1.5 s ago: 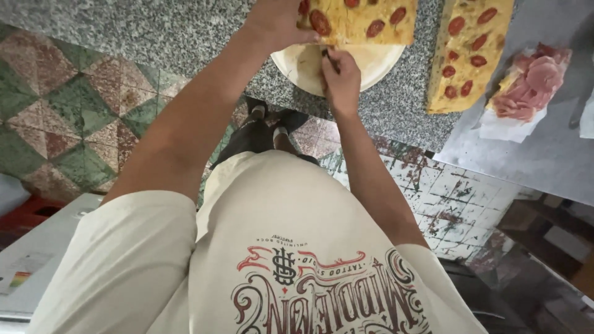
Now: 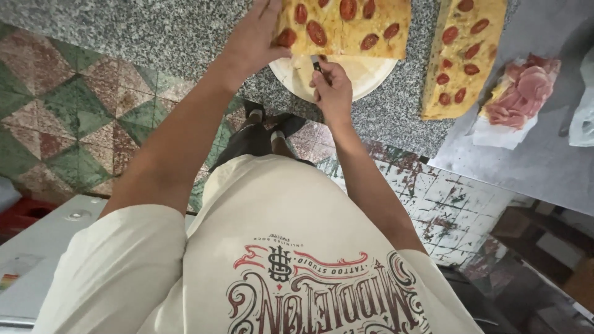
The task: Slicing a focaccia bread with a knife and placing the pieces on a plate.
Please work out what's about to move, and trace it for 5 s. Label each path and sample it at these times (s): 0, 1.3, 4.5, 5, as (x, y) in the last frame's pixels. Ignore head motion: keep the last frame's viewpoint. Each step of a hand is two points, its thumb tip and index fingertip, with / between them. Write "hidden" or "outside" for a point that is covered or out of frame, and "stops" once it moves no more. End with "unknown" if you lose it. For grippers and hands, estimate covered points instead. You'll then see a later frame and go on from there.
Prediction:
black-handled knife: (317, 67) (320, 72) (305, 76) (295, 74)
right hand: (317, 74)/(317, 66) (318, 80)/(319, 69) (305, 86)/(303, 77) (300, 89)/(299, 90)

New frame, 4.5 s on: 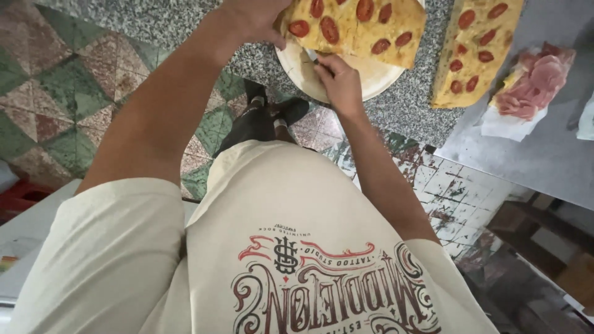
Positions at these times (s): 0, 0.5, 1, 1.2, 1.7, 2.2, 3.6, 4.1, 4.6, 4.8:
black-handled knife: (315, 59) (305, 57) (307, 69) (309, 70) (325, 128) (422, 111) (437, 58) stops
right hand: (316, 69)/(314, 60) (310, 73)/(310, 73) (314, 85)/(313, 80) (313, 84)/(312, 78) (346, 155)/(345, 146) (410, 154)/(420, 140) outside unknown

